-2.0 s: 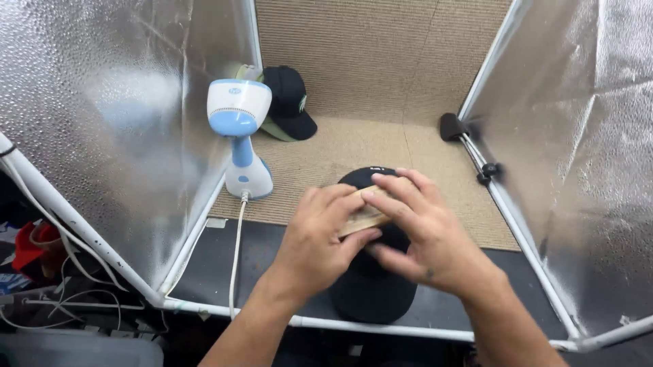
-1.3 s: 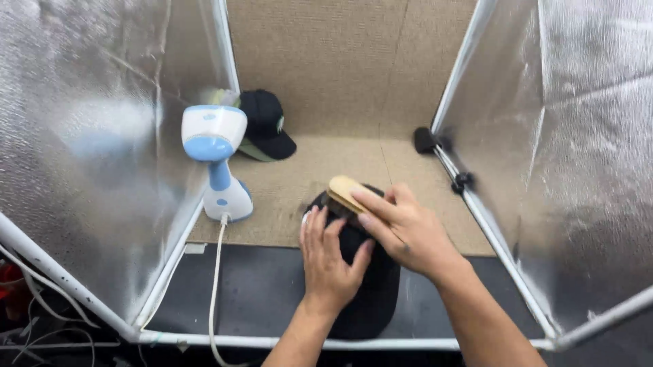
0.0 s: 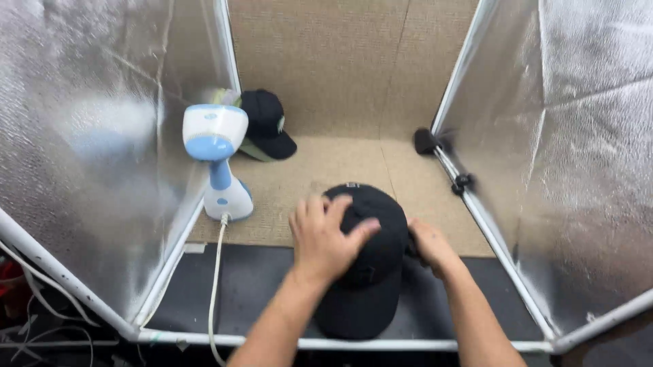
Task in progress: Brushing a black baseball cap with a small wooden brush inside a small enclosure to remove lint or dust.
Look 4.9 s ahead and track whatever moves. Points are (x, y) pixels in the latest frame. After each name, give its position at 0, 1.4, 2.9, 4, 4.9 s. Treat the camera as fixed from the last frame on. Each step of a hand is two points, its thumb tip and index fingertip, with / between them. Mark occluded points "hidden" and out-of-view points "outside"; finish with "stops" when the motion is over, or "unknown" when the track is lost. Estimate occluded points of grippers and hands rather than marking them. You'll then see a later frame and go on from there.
small wooden brush: (412, 243) (376, 252) (428, 230) (388, 187) (349, 179)
left hand: (378, 228)/(348, 202) (363, 189)/(360, 185) (360, 193)/(356, 183) (354, 186)/(339, 174) (394, 254)/(374, 234)
right hand: (405, 220)/(402, 231) (374, 280)/(390, 251) (411, 249)/(446, 224) (386, 182)/(382, 180) (359, 185)/(347, 174)

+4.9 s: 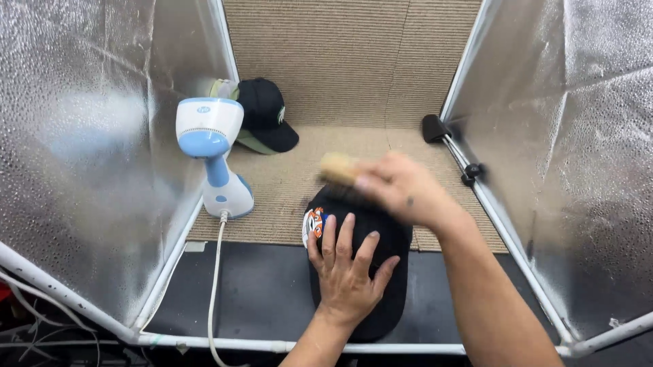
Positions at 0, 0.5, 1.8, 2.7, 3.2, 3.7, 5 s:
small wooden brush: (349, 175) (412, 187) (373, 203) (417, 218) (324, 303) (327, 318) (326, 284)
left hand: (397, 256)/(375, 235) (395, 260)/(376, 236) (390, 260)/(374, 235) (359, 190)/(362, 179) stops
right hand: (360, 183)/(348, 170) (419, 179)/(414, 174) (390, 219)/(382, 194) (416, 236)/(435, 209) (328, 326)/(322, 305) (336, 341)/(326, 318) (331, 310)/(329, 286)

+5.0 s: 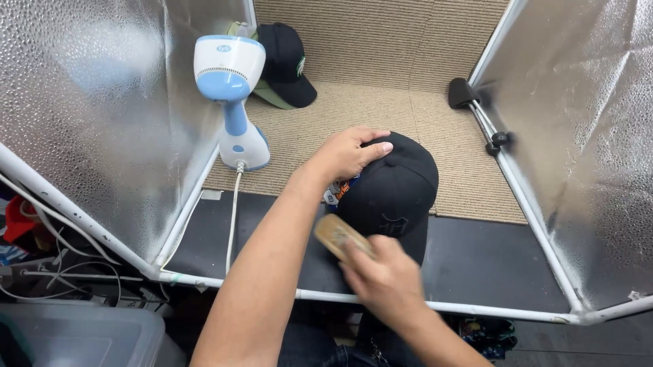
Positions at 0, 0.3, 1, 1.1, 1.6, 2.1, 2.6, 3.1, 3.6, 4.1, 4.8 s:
small wooden brush: (344, 241) (342, 281) (398, 258) (453, 241) (386, 253) (397, 236) (443, 171) (457, 204) (458, 188) (382, 156) (400, 134)
left hand: (390, 148)/(390, 135) (389, 147)/(389, 138) (389, 146)/(389, 134) (390, 148)/(390, 136) (388, 148)/(389, 135) (390, 148)/(390, 135) (390, 147)/(391, 134) (391, 144)/(382, 121) (368, 151)/(353, 133) (361, 167)/(339, 135) (419, 197)/(402, 170)
right hand: (348, 265)/(347, 242) (352, 310)/(349, 281) (413, 280)/(411, 258) (456, 268)/(462, 243) (403, 272)/(398, 250) (412, 251)/(412, 228) (447, 183)/(462, 158) (465, 203)/(470, 195) (467, 191)/(473, 175) (395, 180)/(389, 148) (413, 151)/(408, 129)

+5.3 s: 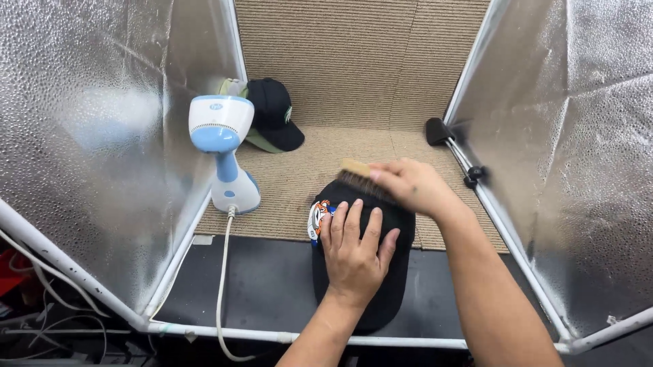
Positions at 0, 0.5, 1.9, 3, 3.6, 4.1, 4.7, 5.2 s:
small wooden brush: (366, 180) (355, 191) (421, 230) (416, 220) (388, 177) (380, 175) (365, 177) (349, 154)
left hand: (396, 230)/(378, 211) (395, 234)/(378, 214) (397, 236)/(376, 213) (397, 235)/(377, 213) (399, 235)/(377, 213) (389, 208)/(352, 172) (365, 201)/(360, 171) (352, 157)/(343, 153)
right hand: (372, 175)/(370, 170) (369, 189)/(356, 177) (429, 223)/(427, 221) (414, 207)/(413, 211) (397, 172)/(392, 177) (363, 207)/(402, 177) (349, 262)/(363, 234) (350, 253)/(363, 231)

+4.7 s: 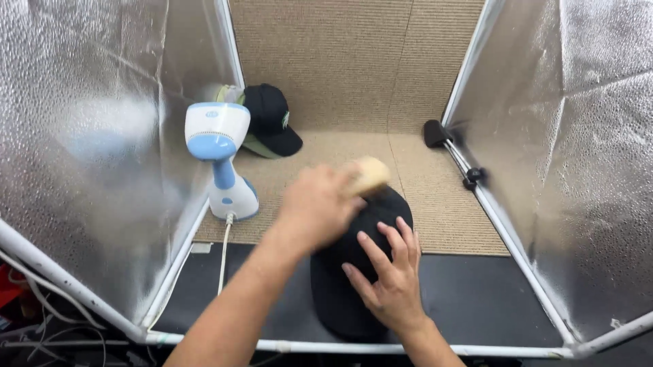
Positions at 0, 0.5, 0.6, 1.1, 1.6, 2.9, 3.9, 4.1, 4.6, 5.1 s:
small wooden brush: (362, 180) (346, 157) (403, 181) (343, 164) hidden (382, 189) (304, 228) (312, 207) (326, 182) (343, 190)
left hand: (362, 204)/(357, 174) (349, 161)/(340, 157) (399, 195)/(401, 173) (351, 159)/(327, 168) (320, 192)/(310, 198) (380, 196)/(377, 179) (303, 234)/(300, 236) (313, 225)/(301, 203) (326, 192)/(317, 182) (339, 202)/(335, 186)

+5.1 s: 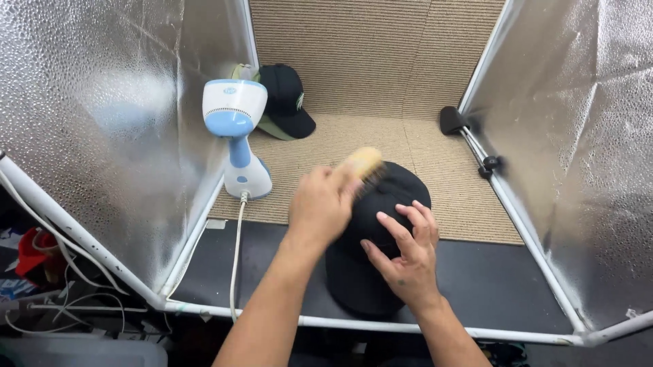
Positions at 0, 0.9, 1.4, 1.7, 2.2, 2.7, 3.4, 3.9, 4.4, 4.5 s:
small wooden brush: (359, 171) (409, 169) (404, 165) (386, 146) (359, 149) (320, 184) (389, 166) (344, 181) (390, 211) (334, 205)
left hand: (356, 183)/(351, 167) (405, 172)/(408, 171) (391, 175)/(397, 159) (383, 145)/(383, 145) (358, 146)/(352, 145) (340, 173)/(339, 177) (388, 176)/(386, 160) (339, 193)/(330, 172) (397, 238)/(383, 202) (341, 227)/(320, 197)
right hand: (366, 240)/(380, 218) (365, 238)/(379, 216) (365, 238)/(379, 217) (365, 237)/(380, 215) (364, 237)/(380, 214) (363, 240)/(378, 216) (362, 241)/(380, 214) (367, 243)/(388, 208) (369, 162)/(368, 149) (365, 164)/(362, 157)

